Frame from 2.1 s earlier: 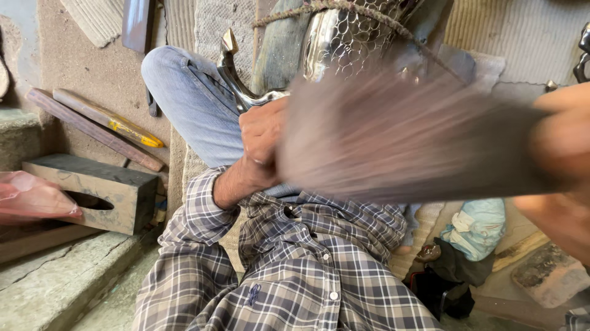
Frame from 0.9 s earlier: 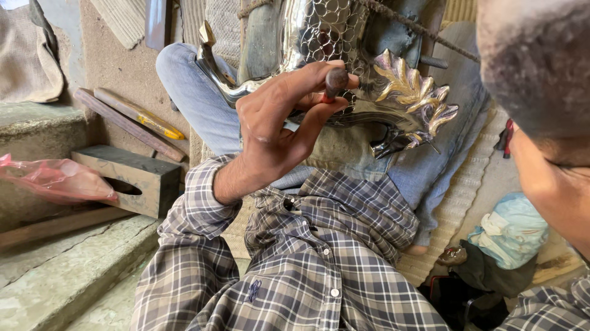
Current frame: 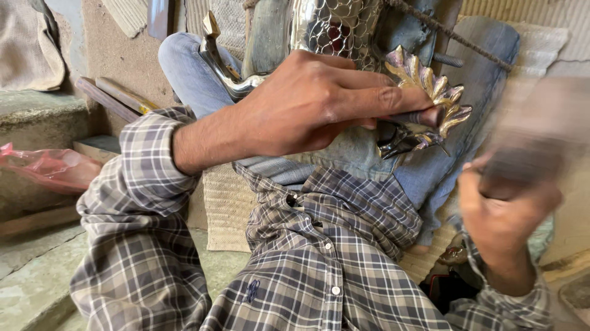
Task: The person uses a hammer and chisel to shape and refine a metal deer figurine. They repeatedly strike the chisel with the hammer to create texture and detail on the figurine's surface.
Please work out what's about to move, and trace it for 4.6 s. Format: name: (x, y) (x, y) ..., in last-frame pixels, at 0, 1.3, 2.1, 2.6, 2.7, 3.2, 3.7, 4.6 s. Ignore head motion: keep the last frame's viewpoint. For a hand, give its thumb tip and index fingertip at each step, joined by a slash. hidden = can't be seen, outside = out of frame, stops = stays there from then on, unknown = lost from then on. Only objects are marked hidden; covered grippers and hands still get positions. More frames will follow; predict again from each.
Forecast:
dark wooden mallet stick: (525, 147) (585, 151) (537, 65) (469, 80) (453, 99) (447, 163) (484, 172) (462, 148)
red-banded metal chisel: (401, 117) (369, 76) (357, 87) (344, 97) (342, 99) (333, 106) hidden hidden
left hand: (357, 110)/(419, 95) (357, 96)/(377, 47) (345, 91)/(359, 62) (334, 103)/(319, 84) (331, 107)/(308, 93) (327, 134)/(309, 116) (339, 130)/(304, 105) (348, 120)/(391, 112)
right hand: (479, 164)/(540, 150) (524, 150)/outside (542, 152)/(542, 139) (533, 141)/(530, 113) (521, 147)/(515, 117) (519, 171)/(500, 139) (536, 179)/(525, 140) (496, 167)/(552, 150)

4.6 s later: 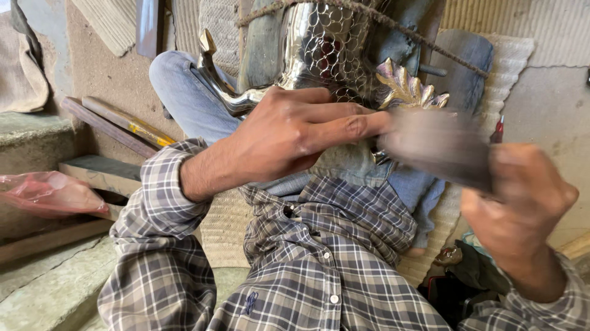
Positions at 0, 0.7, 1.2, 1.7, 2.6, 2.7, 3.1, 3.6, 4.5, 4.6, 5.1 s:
dark wooden mallet stick: (447, 154) (502, 133) (542, 121) (448, 108) (568, 128) (478, 130) (461, 128) (470, 125) (475, 106) (463, 119) (413, 147)
red-banded metal chisel: hidden (364, 111) (368, 119) (334, 114) (360, 123) (362, 124) (354, 123) (329, 98) (338, 123) (331, 130) (322, 123)
left hand: (339, 130)/(379, 122) (349, 124)/(372, 90) (354, 126)/(376, 97) (334, 114)/(346, 90) (347, 128)/(373, 102) (344, 129)/(371, 107) (342, 130)/(367, 108) (336, 111)/(342, 81) (332, 123)/(338, 107) (330, 120)/(334, 109) (307, 116)/(294, 115)
right hand: (479, 172)/(528, 154) (479, 159)/(547, 142) (496, 152)/(525, 124) (517, 136)/(534, 92) (515, 164)/(538, 154) (511, 160)/(534, 147) (512, 160)/(523, 138) (496, 149)/(521, 122) (485, 156)/(510, 122) (489, 157)/(514, 118) (500, 168)/(457, 138)

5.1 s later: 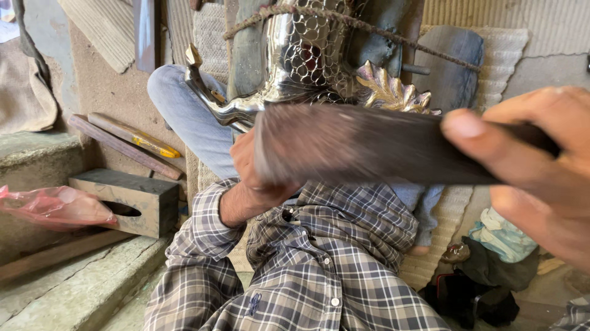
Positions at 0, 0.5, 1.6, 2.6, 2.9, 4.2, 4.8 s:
dark wooden mallet stick: (406, 147) (389, 162) (402, 145) (410, 132) (397, 157) (406, 159) (540, 196)
red-banded metal chisel: (315, 127) (309, 122) hidden hidden (315, 123) hidden (378, 106)
left hand: (302, 121)/(289, 121) (318, 138)/(308, 123) (312, 143)/(295, 128) (313, 137)/(299, 133) (316, 140)/(304, 133) (325, 147)/(304, 129) (372, 118)/(392, 92)
right hand: (496, 164)/(446, 136) (477, 174)/(410, 152) (486, 173)/(448, 144) (521, 150)/(446, 125) (484, 172)/(438, 152) (501, 175)/(435, 151) (466, 171)/(577, 168)

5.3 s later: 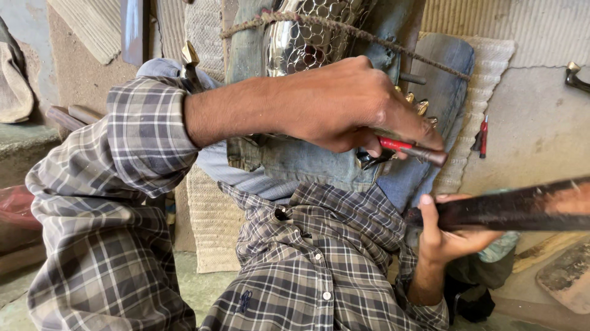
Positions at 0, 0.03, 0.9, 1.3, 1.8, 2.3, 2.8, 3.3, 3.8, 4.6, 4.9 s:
dark wooden mallet stick: (512, 210) (512, 217) (452, 192) (457, 197) (483, 187) (506, 225) (510, 208) (492, 136) (552, 147) (545, 127) (553, 180)
red-banded metal chisel: (404, 148) (404, 149) (396, 163) (393, 163) (411, 139) (402, 160) (403, 147) (368, 94) (366, 107) (383, 126) (387, 135)
left hand: (380, 154)/(442, 146) (379, 154)/(441, 149) (369, 167)/(431, 169) (363, 166)/(426, 165) (378, 151)/(450, 134) (377, 161)/(437, 162) (381, 150)/(434, 138) (366, 114)/(373, 70) (361, 125)/(366, 89) (370, 138)/(399, 107) (367, 142)/(396, 120)
right hand: (434, 199)/(510, 206) (439, 201)/(518, 213) (414, 195)/(458, 194) (418, 194)/(483, 208) (411, 190)/(484, 192) (435, 199)/(508, 225) (442, 194)/(536, 213) (464, 167)/(521, 156) (507, 180)/(531, 165) (504, 172)/(511, 178) (514, 180)/(526, 176)

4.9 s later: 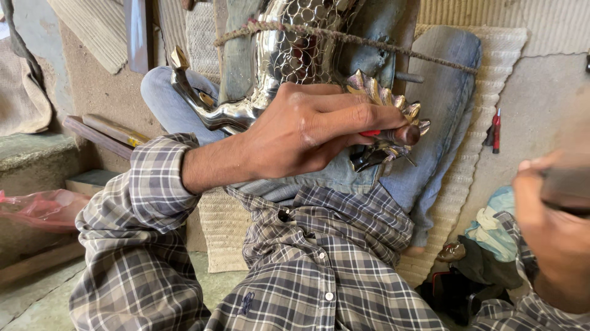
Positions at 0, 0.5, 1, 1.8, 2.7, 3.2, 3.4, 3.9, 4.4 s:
dark wooden mallet stick: (570, 175) (504, 154) (551, 123) (538, 122) (528, 206) (449, 198) (456, 223) (521, 222) (463, 178)
red-banded metal chisel: (385, 134) (381, 97) (371, 95) (403, 114) (405, 158) (396, 170) (394, 173) (408, 159) (407, 155)
left hand: (366, 142)/(394, 119) (364, 117)/(390, 80) (363, 118)/(367, 72) (384, 130)/(418, 98) (385, 159)/(435, 155) (374, 170)/(418, 178) (373, 171)/(408, 180) (377, 161)/(438, 173) (377, 158)/(432, 158)
right hand: (528, 175)/(539, 171) (482, 175)/(547, 159) (515, 166)/(557, 147) (502, 168)/(515, 170) (455, 185)/(499, 185) (433, 183)/(453, 181) (431, 183)/(451, 184) (455, 186)/(539, 206) (441, 181)/(482, 179)

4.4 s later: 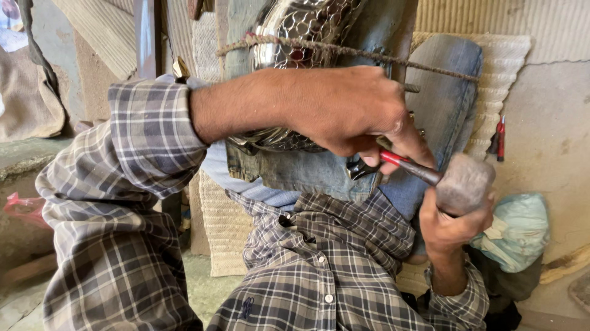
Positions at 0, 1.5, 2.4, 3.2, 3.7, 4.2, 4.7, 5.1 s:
dark wooden mallet stick: (463, 187) (494, 136) (502, 136) (530, 198) (526, 189) (508, 188) (512, 231) (521, 237)
red-banded metal chisel: (404, 164) (374, 94) (400, 126) (406, 135) (404, 96) (425, 117) (442, 170) (442, 174)
left hand: (375, 166)/(429, 166) (370, 113)/(390, 77) (370, 132)/(414, 106) (374, 144)/(431, 120) (391, 123)/(429, 79) (409, 134)/(455, 107) (414, 171)/(478, 173) (411, 173)/(477, 180)
right hand: (442, 189)/(481, 188) (452, 171)/(520, 142) (490, 172)/(560, 139) (471, 188)/(541, 176) (449, 184)/(532, 174) (438, 190)/(495, 178) (453, 211)/(534, 226) (461, 204)/(532, 224)

